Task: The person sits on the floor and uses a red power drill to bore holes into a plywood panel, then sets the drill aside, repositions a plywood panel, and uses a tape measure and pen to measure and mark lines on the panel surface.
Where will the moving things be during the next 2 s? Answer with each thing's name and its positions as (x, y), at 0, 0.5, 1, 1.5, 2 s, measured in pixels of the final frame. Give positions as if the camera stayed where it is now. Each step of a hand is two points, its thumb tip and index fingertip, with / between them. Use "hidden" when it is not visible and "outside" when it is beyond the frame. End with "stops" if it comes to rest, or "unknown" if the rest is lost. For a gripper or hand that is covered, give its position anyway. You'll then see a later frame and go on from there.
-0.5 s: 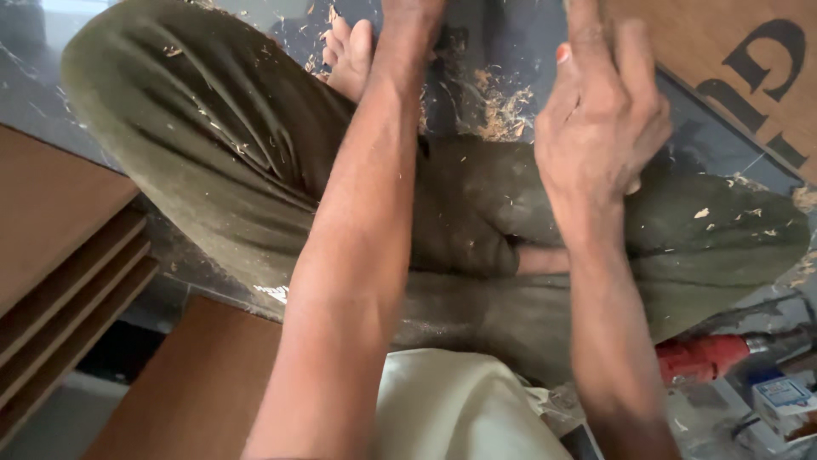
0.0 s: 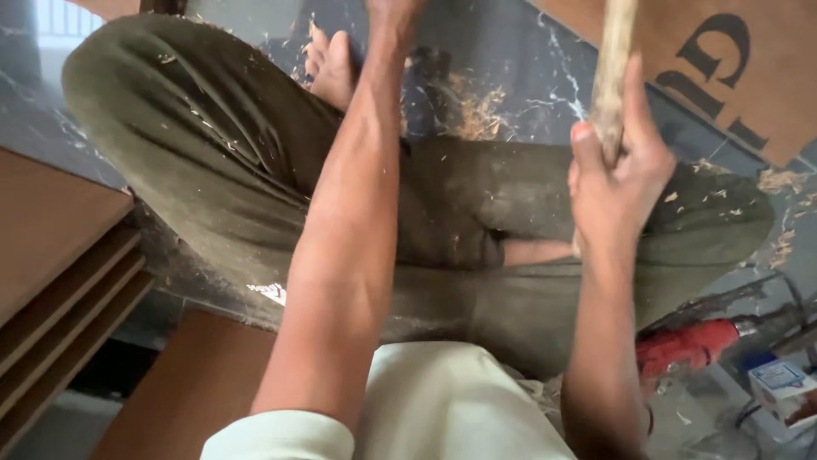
wooden-handled hammer: (613, 70) (747, 257) (688, 353) (555, 360) (555, 360)
right hand: (581, 134)/(634, 68) (657, 278)/(683, 268) (614, 390)/(646, 386) (591, 369)/(602, 376) (624, 345)/(693, 353)

